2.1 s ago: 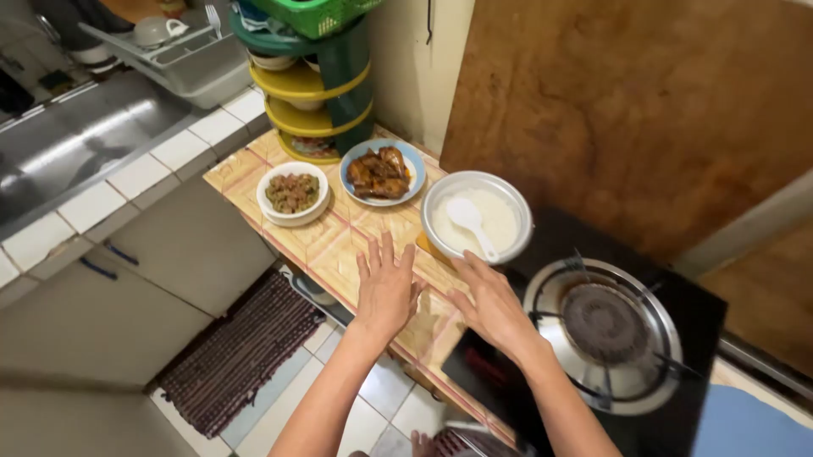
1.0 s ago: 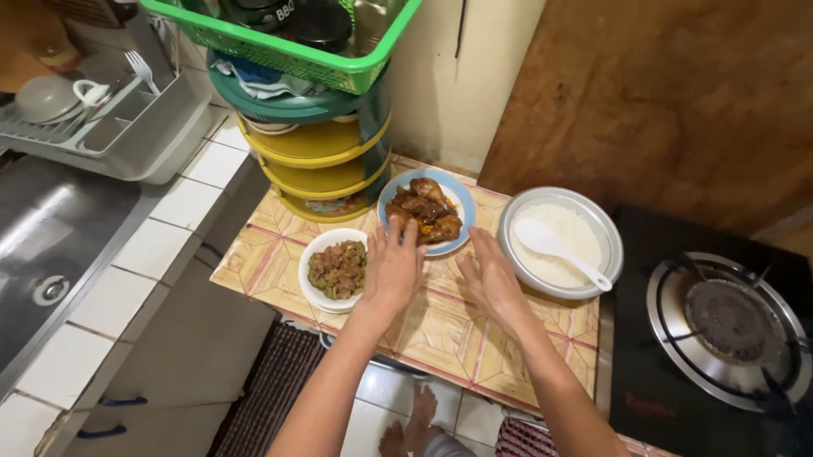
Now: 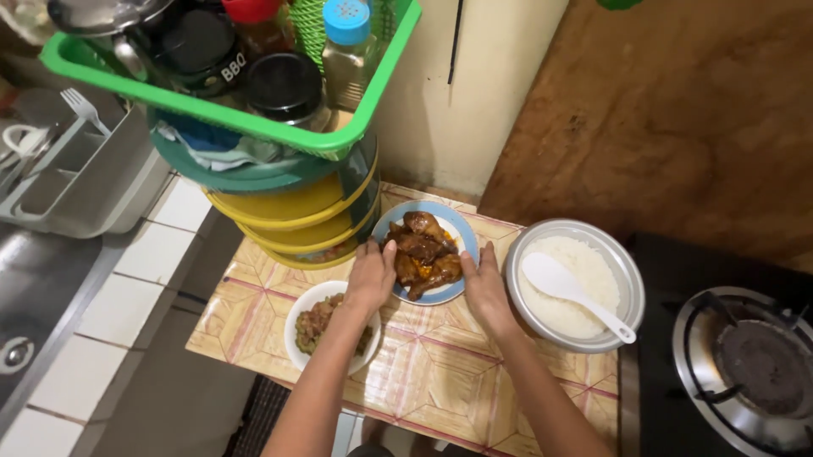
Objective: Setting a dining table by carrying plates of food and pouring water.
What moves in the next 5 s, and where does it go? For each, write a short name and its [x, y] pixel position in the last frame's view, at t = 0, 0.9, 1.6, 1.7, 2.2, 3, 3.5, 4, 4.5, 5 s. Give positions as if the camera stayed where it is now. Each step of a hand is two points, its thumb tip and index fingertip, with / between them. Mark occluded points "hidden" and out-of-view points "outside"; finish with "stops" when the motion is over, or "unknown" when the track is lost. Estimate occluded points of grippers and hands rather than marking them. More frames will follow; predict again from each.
blue-rimmed plate of chicken: [426, 253] [433, 267] [447, 270] [450, 267] [479, 272] [597, 306] [628, 347] outside outside outside
left hand: [389, 243]/[371, 238] [387, 238]/[392, 252] [394, 228]/[398, 243] [391, 223]/[392, 236] [405, 221]/[452, 230] [532, 223]/[584, 247] [571, 250]/[618, 278] [590, 356]/[640, 400] outside outside
right hand: [465, 252]/[493, 244] [487, 256]/[485, 249] [512, 251]/[503, 248] [517, 246]/[501, 242] [570, 256]/[541, 245] [732, 341]/[701, 293] [771, 394]/[736, 346] outside outside unknown

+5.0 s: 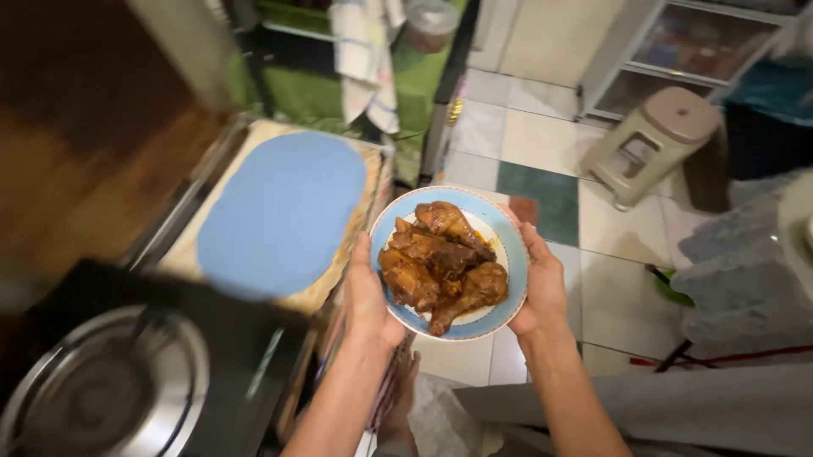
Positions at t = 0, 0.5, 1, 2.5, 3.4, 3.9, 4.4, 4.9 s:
blue-rimmed plate of chicken: [448, 263] [574, 179] [676, 138] outside outside outside outside outside
left hand: [365, 234]/[408, 227] [506, 135]/[538, 142] [622, 89]/[652, 105] outside outside outside outside outside
right hand: [529, 229]/[500, 213] [659, 164]/[634, 146] [769, 136]/[748, 122] outside outside outside outside outside

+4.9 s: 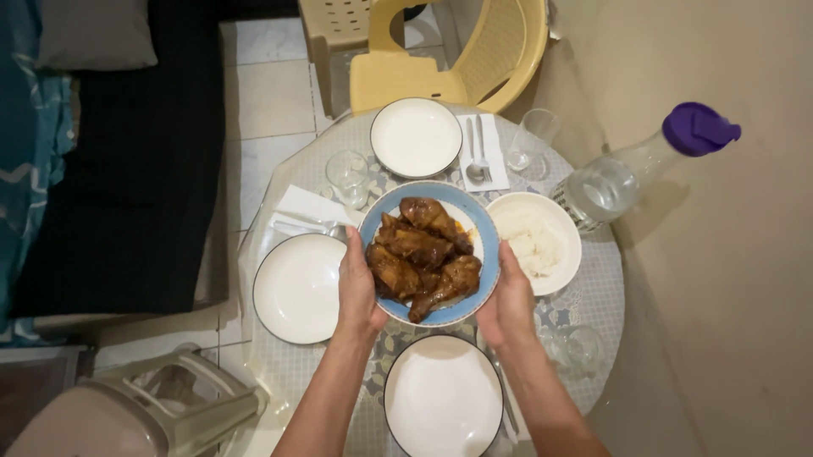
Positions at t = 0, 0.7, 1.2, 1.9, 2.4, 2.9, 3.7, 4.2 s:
blue-rimmed plate of chicken: [428, 254] [426, 247] [423, 241] [430, 231] [431, 227] [432, 230] [436, 228] [440, 224]
left hand: [348, 228]/[387, 223] [366, 203]/[390, 210] [374, 191]/[389, 200] [384, 175]/[400, 183] [384, 174]/[396, 175] [385, 197]/[386, 197] [392, 199]/[388, 198] [421, 190]/[413, 181]
right hand: [506, 243]/[476, 231] [483, 225]/[468, 217] [457, 224]/[457, 206] [446, 235]/[465, 199] [453, 236]/[472, 210] [449, 239]/[471, 213] [456, 241]/[471, 214] [502, 248]/[499, 241]

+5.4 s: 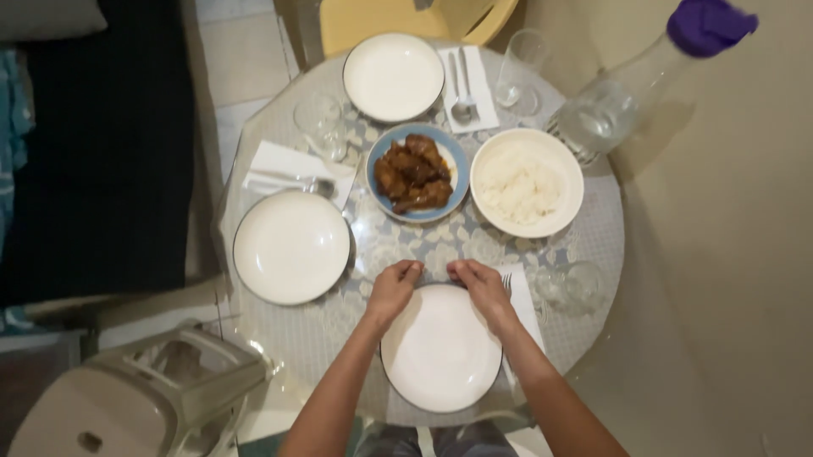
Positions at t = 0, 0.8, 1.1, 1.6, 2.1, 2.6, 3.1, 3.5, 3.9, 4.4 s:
left hand: [417, 265]/[420, 266] [415, 309]/[423, 306] [413, 314]/[420, 308] [397, 289]/[408, 277] [481, 317]/[461, 285] outside/[655, 382] outside outside outside outside
right hand: [459, 265]/[448, 269] [451, 298]/[444, 301] [450, 302]/[444, 304] [477, 291]/[461, 281] [606, 338]/[564, 300] outside outside outside outside outside

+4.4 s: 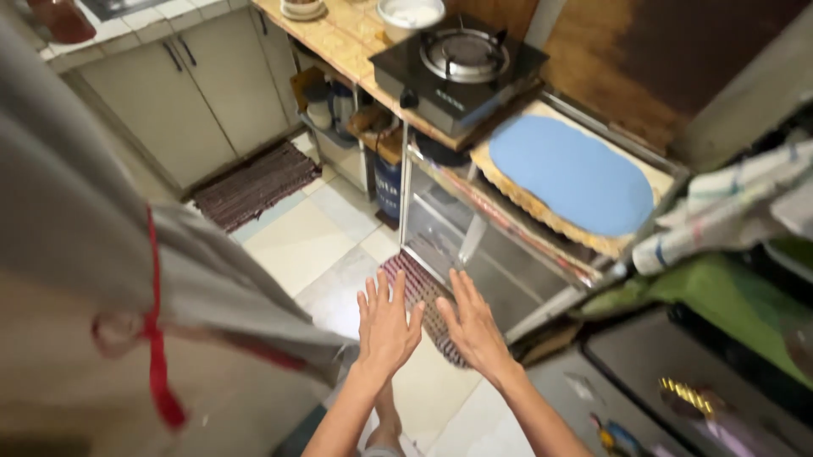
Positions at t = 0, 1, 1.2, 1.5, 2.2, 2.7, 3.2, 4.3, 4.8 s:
small white bowl of vegetables and meat: [302, 5] [302, 5] [302, 5] [302, 5] [302, 5] [302, 5] [302, 5] [335, 2] [332, 2]
left hand: [421, 307]/[397, 272] [400, 153]/[382, 138] [396, 131]/[375, 112] [389, 106]/[375, 87] [364, 53]/[353, 32] [326, 27]/[319, 8] [332, 17]/[329, 1] outside outside
right hand: [441, 303]/[457, 272] [416, 139]/[421, 124] [405, 125]/[410, 107] [398, 98]/[410, 85] [374, 43]/[388, 30] [341, 13]/[358, 5] [347, 10]/[363, 3] outside outside

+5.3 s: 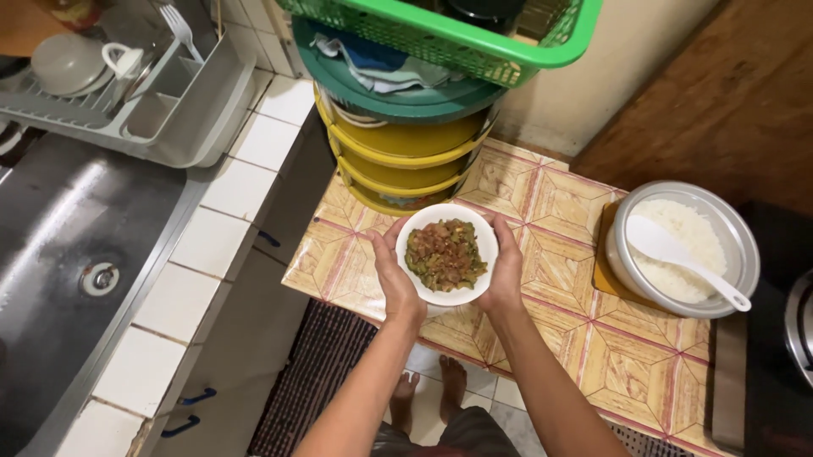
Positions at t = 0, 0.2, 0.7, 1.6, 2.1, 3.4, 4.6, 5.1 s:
small white bowl of vegetables and meat: [447, 254] [453, 265] [461, 279] [666, 438] outside outside hidden hidden
left hand: [368, 234]/[409, 219] [376, 239]/[417, 225] [384, 253]/[436, 238] [658, 376]/[728, 394] outside outside unknown
right hand: [502, 218]/[481, 222] [515, 233]/[482, 223] [536, 252]/[495, 245] outside outside outside unknown

